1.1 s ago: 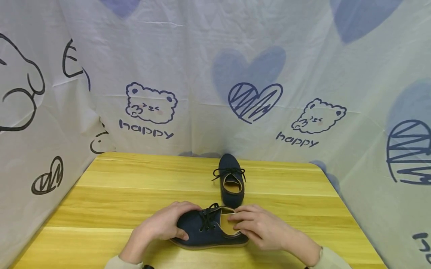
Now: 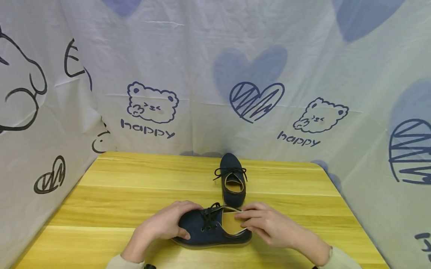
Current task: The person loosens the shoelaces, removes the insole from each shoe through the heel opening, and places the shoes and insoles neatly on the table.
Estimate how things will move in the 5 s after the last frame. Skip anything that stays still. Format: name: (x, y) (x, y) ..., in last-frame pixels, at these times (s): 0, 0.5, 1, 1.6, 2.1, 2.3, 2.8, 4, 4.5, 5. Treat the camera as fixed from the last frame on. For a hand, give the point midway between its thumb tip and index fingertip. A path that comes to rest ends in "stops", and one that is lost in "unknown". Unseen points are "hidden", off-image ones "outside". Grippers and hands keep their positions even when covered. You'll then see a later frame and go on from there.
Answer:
tan insole: (228, 223) (231, 221) (237, 221) (242, 219) (247, 220) (250, 219) (259, 220) (281, 179) (298, 167) (296, 173)
right hand: (239, 221) (245, 219) (253, 219) (259, 217) (265, 217) (270, 218) (281, 222) (297, 195) (306, 184) (302, 182)

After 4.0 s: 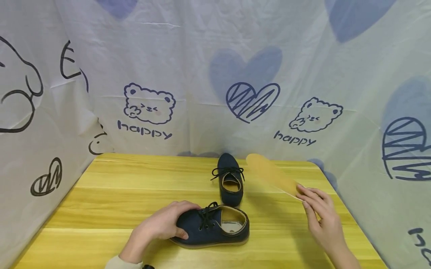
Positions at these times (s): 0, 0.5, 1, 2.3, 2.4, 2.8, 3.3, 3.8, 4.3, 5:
tan insole: (277, 178) (294, 166) (293, 172) (286, 182) stops
left hand: (194, 218) (194, 218) (194, 218) (194, 218) (194, 218) (195, 218) (193, 219) (192, 220) (192, 220) (186, 212)
right hand: (294, 194) (302, 182) (299, 180) (281, 190) (281, 190) (282, 187) (263, 190) (239, 214) (238, 216) (235, 225)

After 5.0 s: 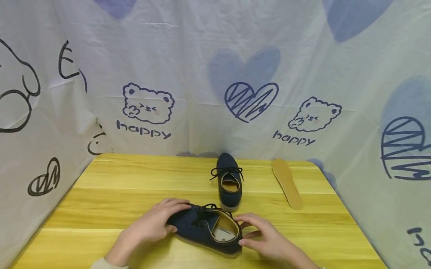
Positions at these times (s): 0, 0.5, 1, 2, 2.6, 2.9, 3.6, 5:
navy lace-up shoe: (204, 228) (201, 223) (194, 220) (181, 204) (182, 188) (182, 183) (183, 179) (184, 179)
left hand: (184, 212) (180, 201) (180, 198) (176, 208) (176, 189) (176, 185) (176, 181) (187, 175)
right hand: (233, 225) (223, 228) (206, 224) (188, 208) (188, 190) (187, 185) (187, 181) (227, 178)

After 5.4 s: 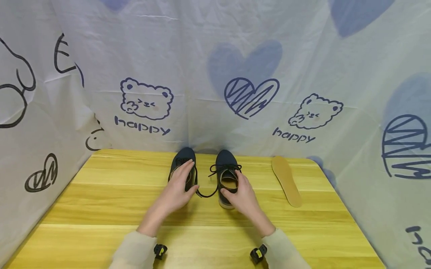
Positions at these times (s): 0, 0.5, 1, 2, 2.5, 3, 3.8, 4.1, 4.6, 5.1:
navy lace-up shoe: (228, 178) (227, 180) (228, 187) (233, 200) (236, 206) (238, 210) (232, 218) (225, 220) (216, 223) (216, 224)
black shoelace: (226, 167) (225, 170) (225, 178) (231, 194) (234, 199) (236, 205) (231, 216) (225, 218) (215, 221) (215, 221)
left hand: (196, 171) (206, 172) (212, 173) (220, 181) (221, 192) (220, 200) (209, 216) (203, 221) (194, 222) (205, 214)
right hand: (227, 176) (232, 180) (236, 187) (247, 200) (251, 205) (254, 209) (248, 212) (243, 213) (234, 214) (225, 198)

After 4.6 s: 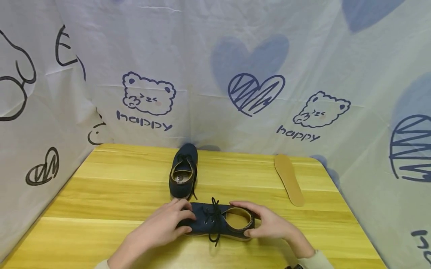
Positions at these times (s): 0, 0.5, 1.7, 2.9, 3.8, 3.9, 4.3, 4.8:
black shoelace: (215, 219) (216, 219) (216, 216) (216, 213) (218, 211) stops
left hand: (195, 220) (206, 212) (208, 214) (209, 215) unknown
right hand: (235, 212) (226, 196) (216, 198) (218, 193) (222, 187) (223, 187) (226, 184) (230, 182)

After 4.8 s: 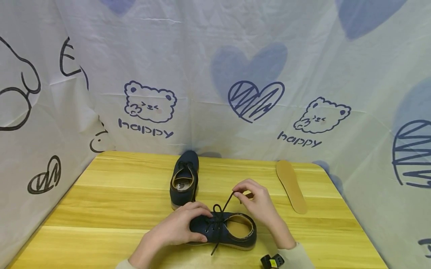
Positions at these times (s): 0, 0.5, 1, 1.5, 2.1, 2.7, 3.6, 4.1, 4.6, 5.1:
black shoelace: (220, 217) (221, 216) (222, 215) (223, 214) (225, 213) (227, 211) (230, 209) (237, 208) stops
right hand: (231, 189) (235, 187) (238, 185) (241, 183) (246, 181) (251, 179) (259, 176) (271, 173) (265, 184) (261, 193)

